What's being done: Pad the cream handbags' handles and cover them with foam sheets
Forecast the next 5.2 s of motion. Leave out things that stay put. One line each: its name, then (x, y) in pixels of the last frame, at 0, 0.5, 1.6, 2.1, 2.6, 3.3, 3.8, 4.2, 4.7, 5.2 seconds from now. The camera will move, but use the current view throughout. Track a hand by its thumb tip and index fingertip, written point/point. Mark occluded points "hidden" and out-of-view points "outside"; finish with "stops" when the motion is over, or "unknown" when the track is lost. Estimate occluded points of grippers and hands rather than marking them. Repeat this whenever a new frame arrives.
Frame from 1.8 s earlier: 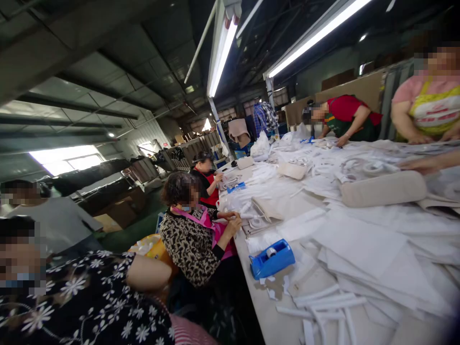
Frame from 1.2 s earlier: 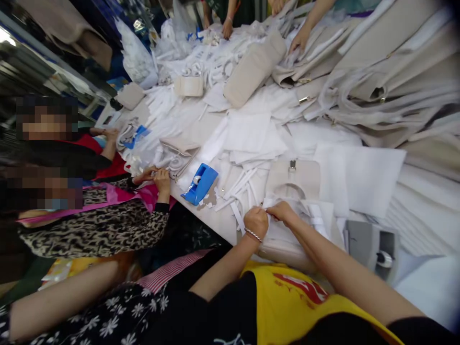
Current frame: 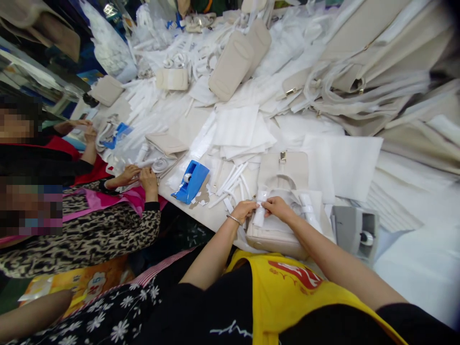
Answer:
piece of clear tape: hidden hidden (385, 286) (374, 281) (370, 287) (261, 205) (263, 205) (262, 206) hidden hidden
right hand: (259, 205)/(265, 210) (311, 221)/(309, 212) (394, 299)/(388, 297) (378, 293)/(372, 286) (371, 297)/(368, 294) (263, 205)/(267, 210) (265, 204)/(269, 210) (262, 205)/(271, 213) (265, 206)/(270, 209) (265, 204)/(267, 200)

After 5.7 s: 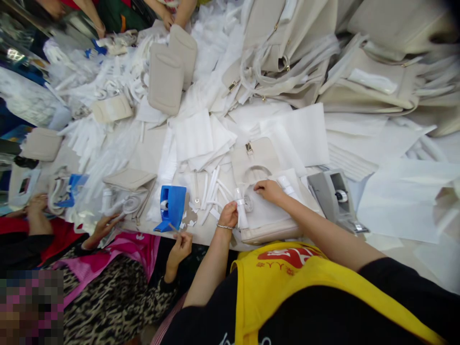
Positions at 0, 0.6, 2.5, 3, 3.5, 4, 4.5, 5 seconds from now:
cream handbag with gold clasp: (266, 195) (263, 202) (242, 230) (284, 205) (275, 199) (280, 206) (273, 218) (276, 208)
left hand: (236, 203)/(238, 205) (239, 207)/(242, 210) (270, 188)/(253, 195) (320, 193)/(308, 186) unknown
right hand: (256, 193)/(253, 191) (240, 206)/(243, 210) (295, 202)/(281, 194) (313, 206)/(300, 203) (304, 218)/(299, 212) (313, 217)/(311, 214) (244, 180)/(253, 178) (260, 172)/(264, 172)

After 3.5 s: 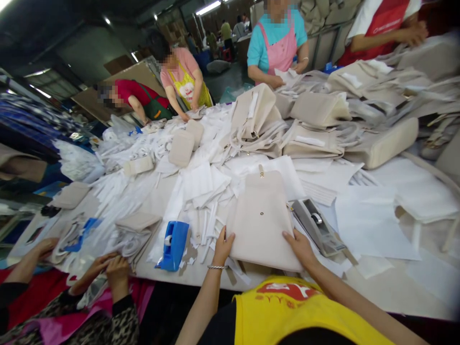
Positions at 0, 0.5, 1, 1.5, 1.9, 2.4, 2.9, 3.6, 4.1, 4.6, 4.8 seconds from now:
cream handbag with gold clasp: (263, 222) (271, 228) (268, 238) (269, 228) (269, 228) (273, 226) (268, 226) (274, 219) (273, 221) (269, 227) (272, 226)
right hand: (285, 234)/(284, 232) (294, 234)/(295, 234) (237, 208)/(244, 206) (245, 198)/(248, 198) (241, 203)/(244, 203) (235, 216)/(238, 217) (239, 200)/(242, 201) (240, 200)/(242, 201) (292, 220)/(296, 223) (271, 232)/(266, 213) (265, 235)/(264, 217)

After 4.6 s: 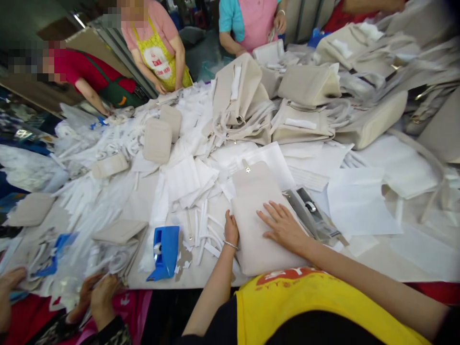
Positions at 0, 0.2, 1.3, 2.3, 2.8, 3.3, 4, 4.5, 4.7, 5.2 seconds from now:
thin white foam sheet: (361, 201) (361, 201) (361, 201) (382, 190) (389, 193) (410, 190) (365, 189) (268, 183) (259, 186) (252, 202)
left hand: (233, 216)/(233, 213) (232, 219)/(232, 216) (241, 214)/(235, 216) (263, 222)/(259, 218) (286, 223)/(284, 219) (310, 224)/(309, 219) (335, 187)/(351, 184) (246, 186)/(254, 179) (231, 190)/(236, 183) (233, 212)/(235, 204)
right hand: (268, 232)/(261, 213) (261, 234)/(258, 215) (376, 196)/(390, 195) (423, 198)/(424, 202) (422, 203)/(421, 209) (434, 195)/(414, 199) (395, 201)/(380, 197) (301, 170)/(296, 152) (281, 169)/(277, 169) (284, 188)/(279, 191)

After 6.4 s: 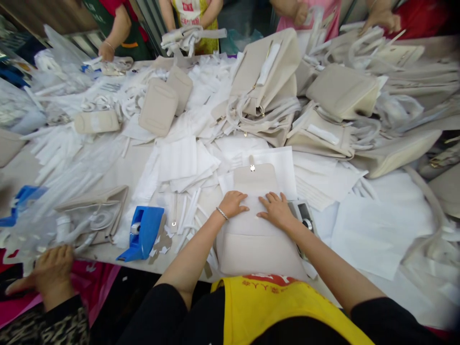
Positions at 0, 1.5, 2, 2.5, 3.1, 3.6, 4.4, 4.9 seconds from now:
left hand: (249, 209)/(249, 196) (247, 203)/(246, 197) (248, 207)/(244, 198) (244, 203)/(242, 198) (246, 203)/(243, 201) (246, 203)/(237, 196) stops
right hand: (259, 214)/(260, 198) (259, 205)/(262, 198) (255, 204)/(262, 197) (262, 208)/(266, 199) (263, 207)/(269, 195) (272, 198)/(277, 190) (433, 183)/(430, 184) (296, 175)/(293, 174)

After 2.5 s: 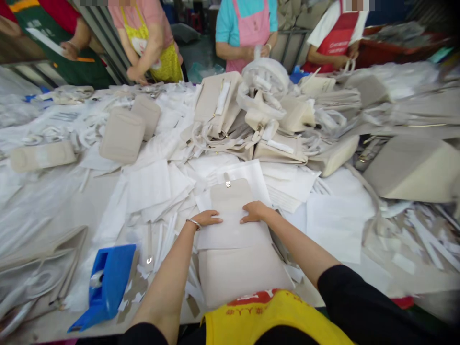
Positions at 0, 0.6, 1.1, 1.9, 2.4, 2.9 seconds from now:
narrow white strip: hidden hidden hidden hidden (237, 187) (223, 210)
right hand: (242, 223)/(245, 212) (242, 222)/(247, 208) (248, 211)/(252, 203) (364, 177)/(363, 178) (264, 187)/(262, 185) (240, 208)/(240, 211)

